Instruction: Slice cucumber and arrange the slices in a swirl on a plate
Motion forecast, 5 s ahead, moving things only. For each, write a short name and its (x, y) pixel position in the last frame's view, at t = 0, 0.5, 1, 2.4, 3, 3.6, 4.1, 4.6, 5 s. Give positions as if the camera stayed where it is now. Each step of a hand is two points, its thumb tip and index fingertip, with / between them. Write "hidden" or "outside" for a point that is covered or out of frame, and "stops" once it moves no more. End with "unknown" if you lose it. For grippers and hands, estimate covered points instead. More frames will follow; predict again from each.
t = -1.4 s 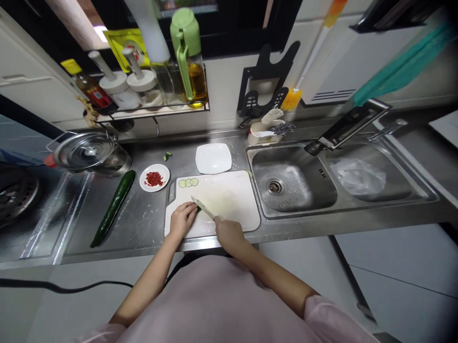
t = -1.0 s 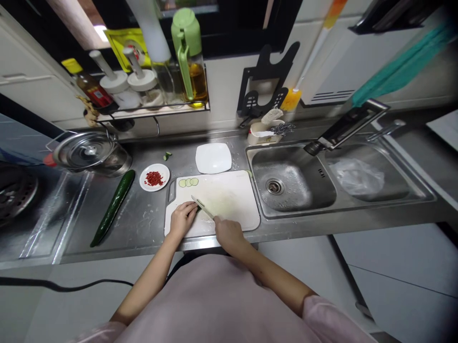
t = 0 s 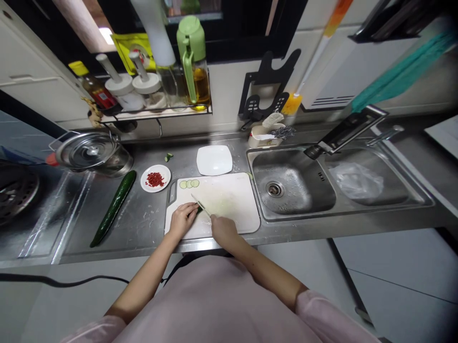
kitchen knife with black handle: (206, 212) (206, 210) (207, 211) (226, 208) (232, 213) (235, 212) (236, 209) (235, 209) (230, 204)
short cucumber piece: (193, 211) (193, 209) (194, 209) (192, 220) (181, 223) (181, 223) (181, 223) (181, 223) (185, 216)
thin cucumber slice: hidden hidden hidden (213, 198) (209, 201) (202, 186) (199, 183) stops
left hand: (196, 210)/(200, 207) (196, 209)/(200, 206) (196, 208)/(200, 205) (191, 201)/(192, 194) (214, 203)/(213, 200) (200, 185)/(203, 183) (196, 181)/(198, 178) (190, 180)/(191, 179) (195, 204)/(195, 198)
right hand: (216, 223)/(212, 222) (216, 223)/(212, 222) (217, 222)/(212, 221) (234, 216)/(233, 201) (240, 222)/(238, 207) (247, 222)/(245, 208) (248, 221)/(246, 208) (247, 219)/(244, 207) (240, 213)/(238, 208)

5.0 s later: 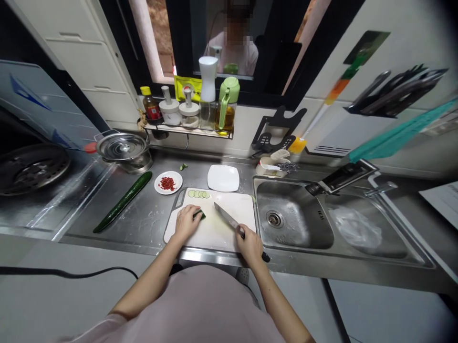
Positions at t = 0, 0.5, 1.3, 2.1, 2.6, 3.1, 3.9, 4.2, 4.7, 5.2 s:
kitchen knife with black handle: (231, 220) (231, 221) (215, 222) (213, 224) (211, 225) stops
short cucumber piece: (197, 215) (197, 220) (202, 224) stops
left hand: (200, 213)/(200, 208) (200, 220)/(201, 211) (201, 222)/(205, 218) stops
right hand: (239, 230)/(238, 226) (237, 231)/(236, 228) (222, 232)/(221, 230) (219, 235)/(218, 236) (219, 238)/(215, 237) stops

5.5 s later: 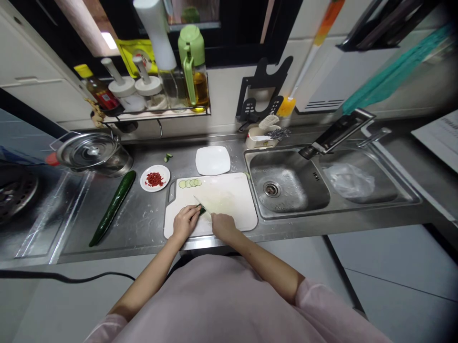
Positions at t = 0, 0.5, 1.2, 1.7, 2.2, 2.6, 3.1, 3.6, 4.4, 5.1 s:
kitchen knife with black handle: (208, 211) (207, 209) (209, 210) (219, 201) (219, 201) (228, 206) (232, 207) (234, 201) (232, 200) (231, 198)
short cucumber piece: (197, 212) (197, 212) (198, 213) (196, 213) (189, 217) (189, 217) (189, 217) (189, 217) (189, 217) (195, 213)
thin cucumber slice: hidden hidden hidden hidden (207, 192) (214, 199) (218, 198) (204, 182) stops
right hand: (217, 222)/(214, 221) (216, 221)/(213, 220) (217, 218)/(215, 217) (225, 208)/(223, 203) (225, 212)/(225, 196) (235, 216)/(233, 201) (239, 215)/(238, 202) (242, 211)/(242, 199) (239, 208)/(239, 198) (234, 203)/(233, 206)

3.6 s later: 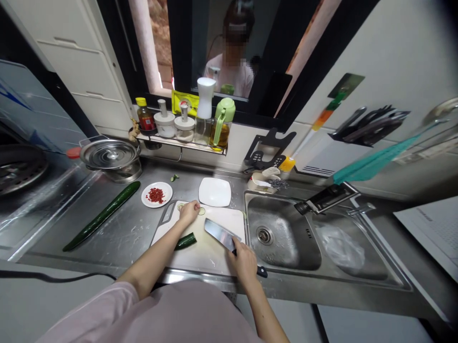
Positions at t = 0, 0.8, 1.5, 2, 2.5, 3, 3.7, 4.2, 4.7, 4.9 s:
kitchen knife with black handle: (226, 238) (225, 236) (224, 234) (206, 239) (200, 239) (199, 240) (197, 243) (197, 242) stops
left hand: (198, 209)/(199, 208) (196, 208)/(196, 207) (187, 231)/(189, 231) (189, 239)/(193, 236) stops
right hand: (232, 250)/(234, 238) (230, 247)/(231, 236) (226, 240)/(224, 243) (211, 246)/(209, 243) (206, 249)/(206, 251) (205, 252)/(204, 252) (203, 256)/(202, 255) stops

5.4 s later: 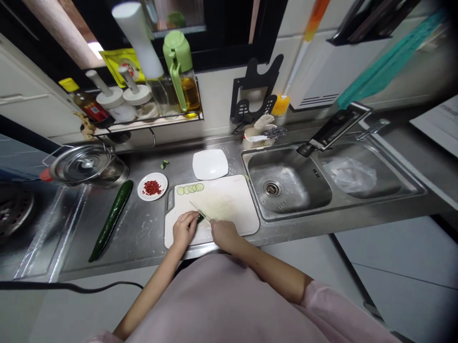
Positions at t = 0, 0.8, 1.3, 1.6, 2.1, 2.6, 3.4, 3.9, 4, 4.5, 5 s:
kitchen knife with black handle: (206, 217) (205, 215) (206, 214) (204, 214) (214, 212) (221, 211) (233, 216) (235, 214) (237, 213) (238, 213) (233, 213)
short cucumber piece: (196, 219) (196, 217) (194, 215) (193, 216) (194, 219) (192, 217) (177, 228) stops
thin cucumber slice: hidden hidden hidden hidden (209, 206) (212, 203) (220, 211) (206, 189) stops
left hand: (197, 217)/(200, 215) (195, 216)/(199, 213) (194, 213)/(197, 210) (193, 212)/(197, 210) (194, 214)/(197, 210) (192, 212)/(194, 207) (218, 210)/(220, 206) (203, 189)/(204, 187) (201, 187)/(202, 185) (199, 186)/(201, 184) (197, 188)/(199, 188)
right hand: (214, 228)/(212, 226) (215, 227)/(212, 225) (214, 226)/(212, 225) (213, 224)/(210, 224) (226, 220)/(222, 218) (231, 220)/(229, 205) (241, 224)/(236, 211) (247, 223)/(244, 210) (248, 223)/(245, 211) (251, 224)/(247, 211) (246, 223)/(242, 211)

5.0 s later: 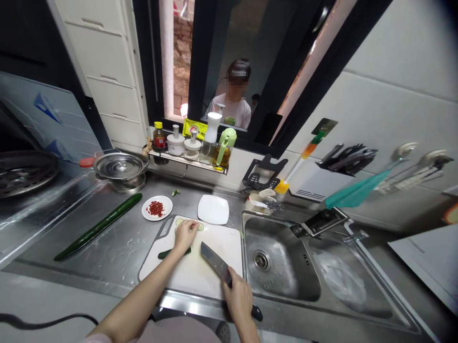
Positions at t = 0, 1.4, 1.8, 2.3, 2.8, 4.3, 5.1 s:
kitchen knife with black handle: (220, 266) (201, 262) (198, 264) (197, 263) (196, 262) (195, 263) (192, 258)
short cucumber piece: (174, 252) (187, 263) (189, 258) stops
left hand: (197, 224)/(197, 225) (186, 260)/(190, 256) (186, 259)/(190, 255) (186, 260)/(190, 256) (186, 260)/(190, 257) (186, 255)/(189, 254) (186, 255)/(188, 253)
right hand: (229, 282)/(229, 266) (207, 276)/(206, 275) (204, 276)/(202, 277) (204, 277)/(202, 278) (203, 277)/(200, 277) (202, 279)/(198, 278) (199, 274)/(195, 271)

